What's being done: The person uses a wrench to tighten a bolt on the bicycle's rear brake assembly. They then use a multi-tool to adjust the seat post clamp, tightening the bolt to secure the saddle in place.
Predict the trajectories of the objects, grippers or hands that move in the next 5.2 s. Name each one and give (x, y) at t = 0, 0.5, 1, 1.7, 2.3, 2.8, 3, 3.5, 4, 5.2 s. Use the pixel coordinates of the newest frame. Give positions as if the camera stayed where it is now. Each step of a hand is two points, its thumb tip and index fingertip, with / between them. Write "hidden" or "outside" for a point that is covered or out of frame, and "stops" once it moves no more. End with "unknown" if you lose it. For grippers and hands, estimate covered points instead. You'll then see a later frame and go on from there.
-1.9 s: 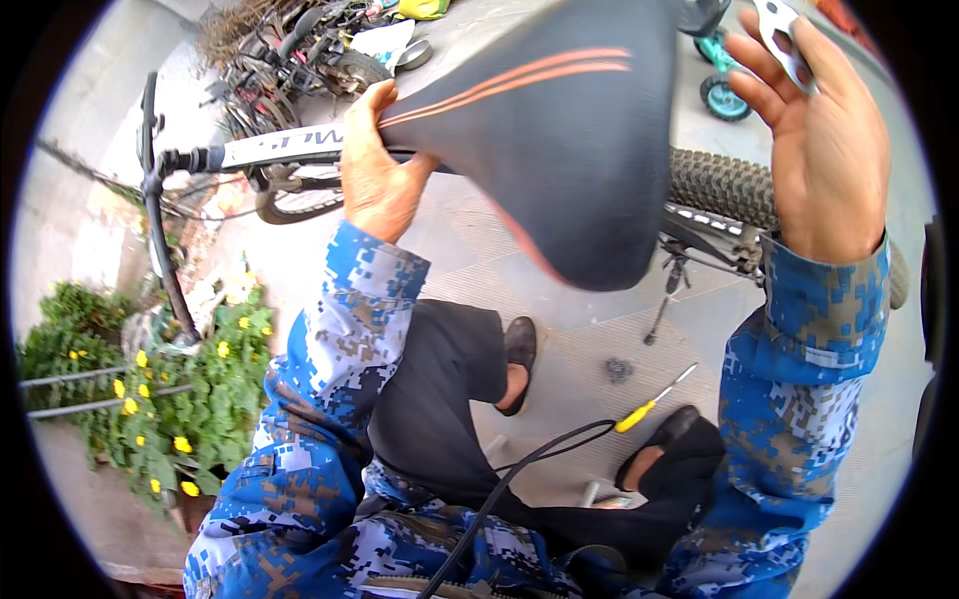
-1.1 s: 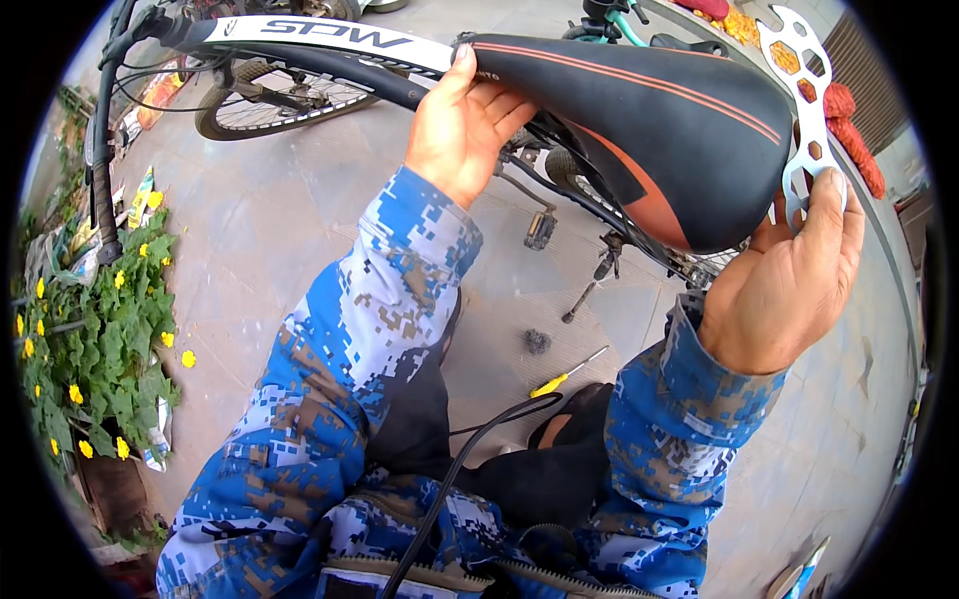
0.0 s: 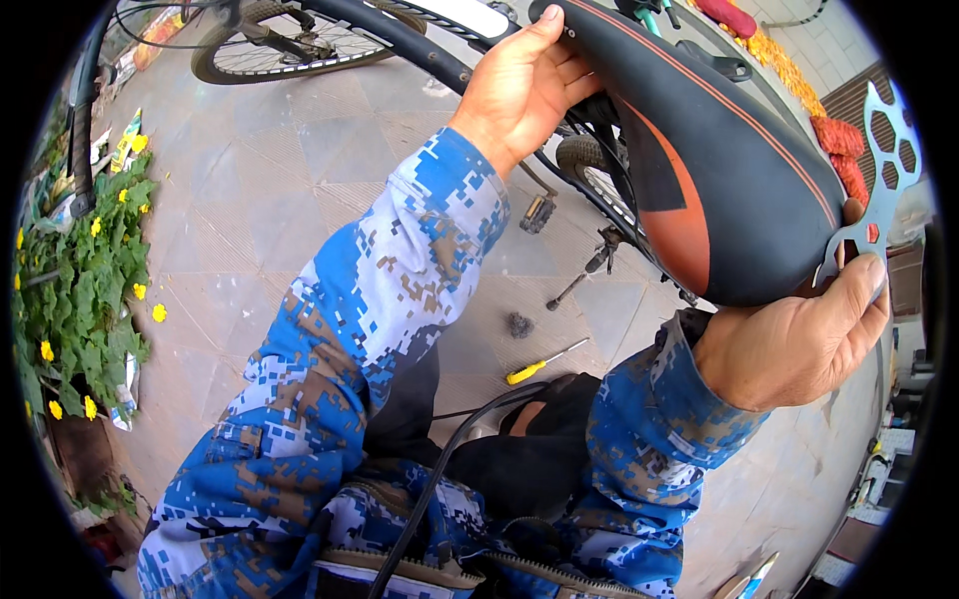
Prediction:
black bicycle saddle with orange stripes: (719, 165) (720, 168) (706, 141) (718, 162) (712, 138) (723, 157) (705, 150) (709, 147) (696, 155) (696, 136)
flat silver multi-hole wrench: (878, 195) (882, 204) (866, 207) (878, 232) (837, 198) (829, 150) (825, 133) (872, 166) (821, 204) hidden
left hand: (554, 11)/(590, 15) (579, 0)/(616, 9) (611, 16)/(631, 17) (582, 38)/(600, 36) outside/(588, 9) outside/(594, 1) outside outside outside/(588, 2) (602, 41)/(596, 24)
right hand: (878, 270)/(871, 231) (877, 258)/(864, 227) (859, 257)/(851, 235) (874, 280)/(858, 227) (839, 244)/(821, 219) unknown

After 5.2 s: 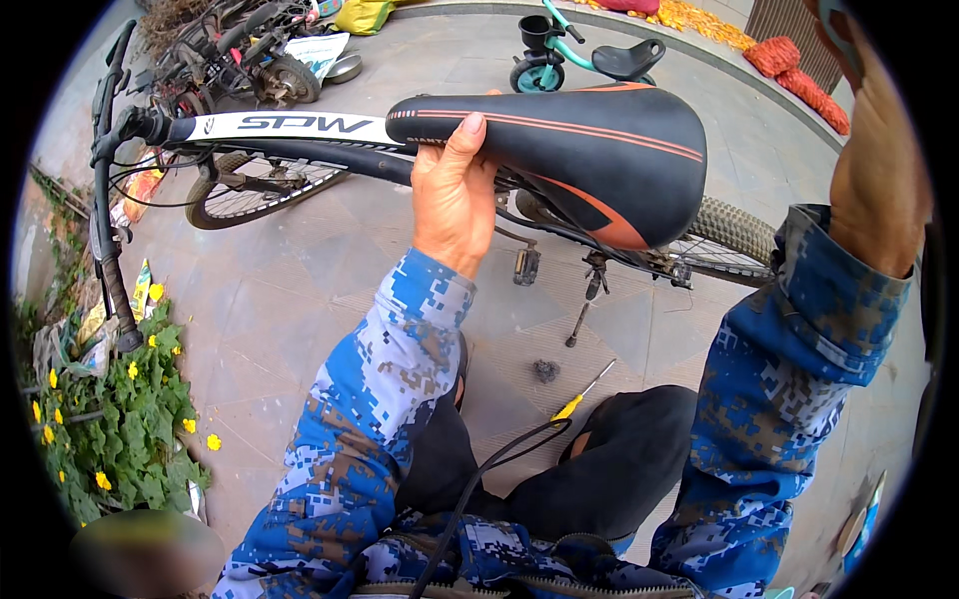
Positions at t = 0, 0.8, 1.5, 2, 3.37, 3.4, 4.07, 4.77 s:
black bicycle saddle with orange stripes: (592, 150) (585, 159) (600, 141) (632, 137) (661, 148) (663, 149) (604, 164) (611, 157)
flat silver multi-hole wrench: (839, 37) (722, 124) (707, 91) (716, 77) (721, 88) (721, 86) (692, 295) (566, 258)
left hand: (475, 114)/(471, 97) (501, 114)/(491, 101) (512, 130)/(508, 106) (502, 165)/(491, 100) (560, 168)/(568, 133) (559, 167)/(563, 132) (563, 178)/(599, 120) (563, 170)/(571, 113)
right hand: (809, 32)/(811, 27) (742, 148)/(728, 150) (730, 110)/(733, 118) (746, 117)/(728, 119) (749, 126)/(731, 125) (750, 127)/(732, 125) (705, 321)/(697, 319) (555, 278)/(564, 267)

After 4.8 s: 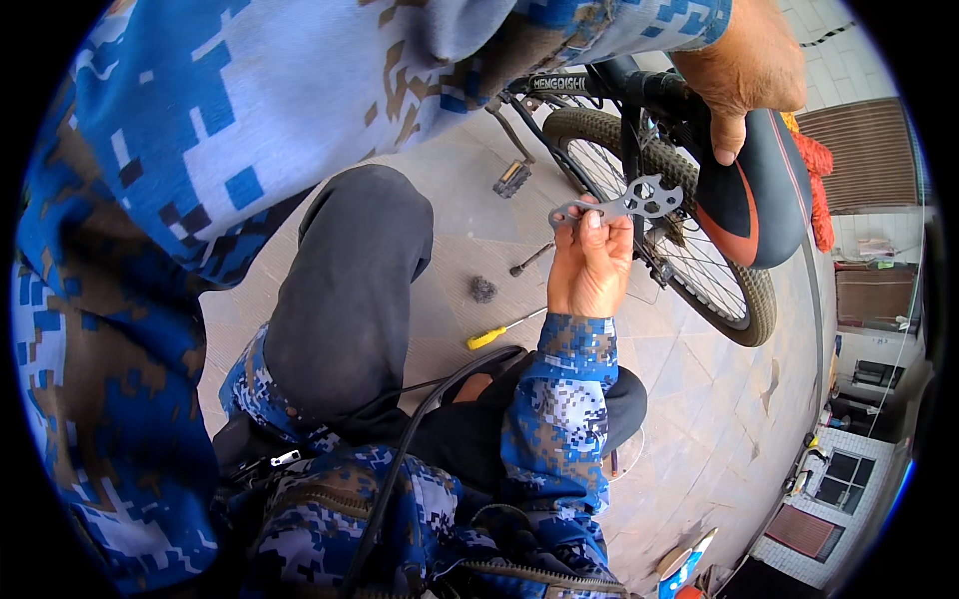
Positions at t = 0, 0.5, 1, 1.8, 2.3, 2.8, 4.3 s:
black bicycle saddle with orange stripes: (761, 172) (780, 194) (766, 191) (758, 194) (760, 193) (765, 195) (738, 168)
flat silver multi-hole wrench: (617, 207) (646, 165) (642, 157) (655, 163) (648, 151) (653, 137) (630, 208)
left hand: (717, 146)/(747, 108) (730, 154)/(806, 162) (698, 135)/(793, 142) (669, 141)/(768, 139) (657, 146)/(755, 137) (659, 144)/(753, 133) (693, 137)/(675, 53)
right hand: (598, 220)/(607, 213) (616, 165)/(628, 164) (623, 157)/(633, 149) (636, 166)/(646, 154) (627, 150)/(629, 131) (632, 125)/(628, 105) (653, 205)/(637, 196)

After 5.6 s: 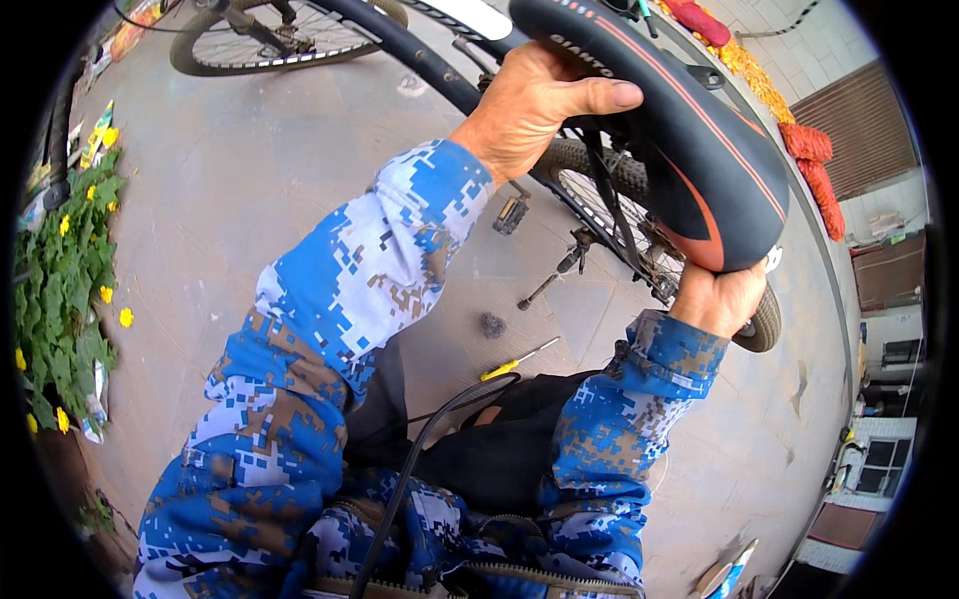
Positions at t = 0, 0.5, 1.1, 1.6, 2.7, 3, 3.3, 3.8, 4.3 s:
black bicycle saddle with orange stripes: (689, 135) (716, 150) (718, 186) (701, 174) (684, 168) (680, 172) (692, 170) (696, 173) (679, 172)
flat silver multi-hole wrench: (772, 259) (781, 261) (793, 263) (657, 333) (625, 197) (626, 200) (631, 194) (636, 190) (625, 190)
left hand: (641, 101)/(638, 58) (680, 122)/(687, 66) (684, 144)/(688, 91) (685, 134)/(687, 88) (689, 141)/(692, 94) (690, 165)/(693, 110) (699, 155)/(694, 97) (694, 147)/(696, 97) (680, 151)/(683, 102)
right hand: (762, 227)/(749, 203) (775, 240)/(764, 215) (776, 242)/(770, 223) (671, 317)/(650, 307) (628, 186)/(588, 150) (624, 195)/(582, 155) (627, 191)/(589, 146) (630, 187)/(584, 160) (627, 193)/(575, 163)

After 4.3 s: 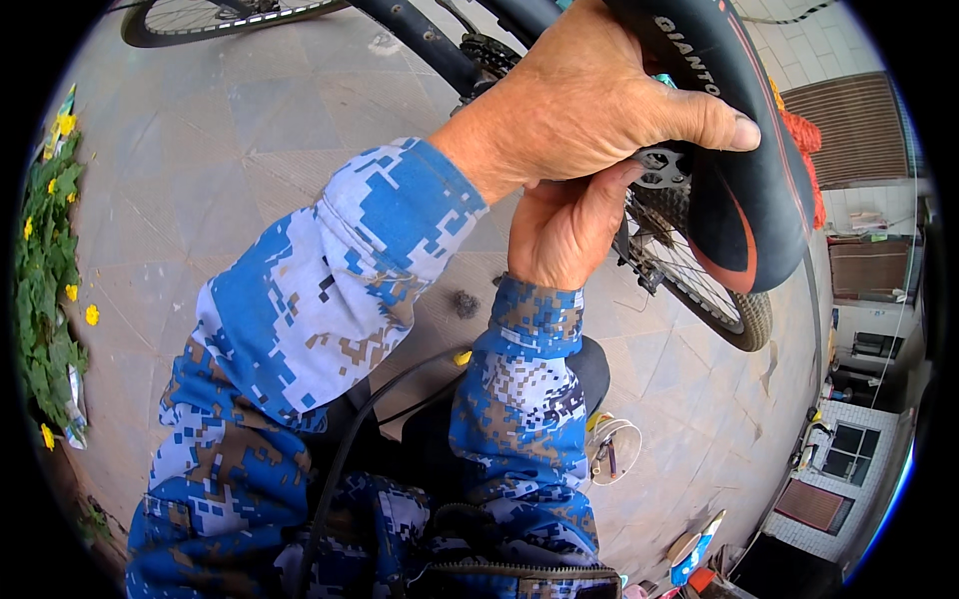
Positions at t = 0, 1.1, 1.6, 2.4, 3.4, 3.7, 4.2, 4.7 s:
black bicycle saddle with orange stripes: (746, 162) (767, 169) (783, 180) (753, 157) (755, 157) (761, 165) (735, 137) (756, 156)
flat silver multi-hole wrench: (650, 166) (669, 160) (680, 167) (551, 251) (639, 196) (647, 183) (622, 182) (629, 184)
left hand: (762, 138)/(752, 77) (790, 151)/(770, 81) (792, 142)/(779, 79) (769, 138)/(760, 66) (761, 139)/(753, 73) (770, 156)/(761, 85) (737, 165)/(721, 72) (755, 162)/(742, 93)
right hand: (653, 170)/(590, 127) (652, 155)/(615, 103) (666, 160)/(601, 108) (598, 225)/(524, 228) (618, 193)/(600, 200) (625, 181)/(610, 185) (603, 182)/(599, 172) (612, 180)/(597, 177)

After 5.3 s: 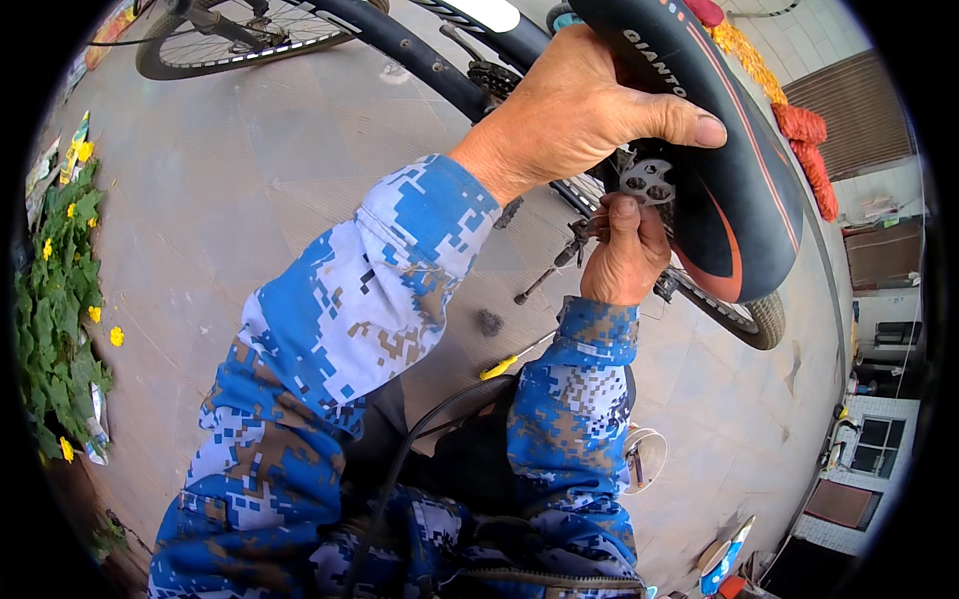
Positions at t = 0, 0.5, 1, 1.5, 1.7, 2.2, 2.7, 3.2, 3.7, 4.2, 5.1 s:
black bicycle saddle with orange stripes: (719, 157) (732, 164) (757, 173) (728, 150) (735, 160) (734, 174) (739, 166) (750, 171) (755, 167) (773, 180) (745, 139)
flat silver multi-hole wrench: (637, 190) (644, 177) (670, 172) (625, 192) (638, 184) (663, 181) (664, 184) (648, 195) (677, 180) (665, 182) (644, 186)
left hand: (722, 148)/(702, 81) (747, 145)/(744, 77) (776, 159)/(767, 82) (732, 118)/(742, 71) (752, 136)/(750, 69) (773, 150)/(782, 87) (748, 170)/(729, 103) (761, 175)/(739, 111) (763, 168)/(738, 104) (783, 177)/(762, 112) (747, 121)/(738, 63)
right hand: (621, 194)/(607, 199) (633, 173)/(603, 175) (649, 153)/(607, 135) (635, 181)/(589, 185) (645, 179)/(595, 173) (656, 188)/(620, 171) (660, 180)/(650, 182) (670, 181)/(641, 180) (667, 177)/(627, 162) (675, 175)/(609, 128) (638, 198)/(618, 197)

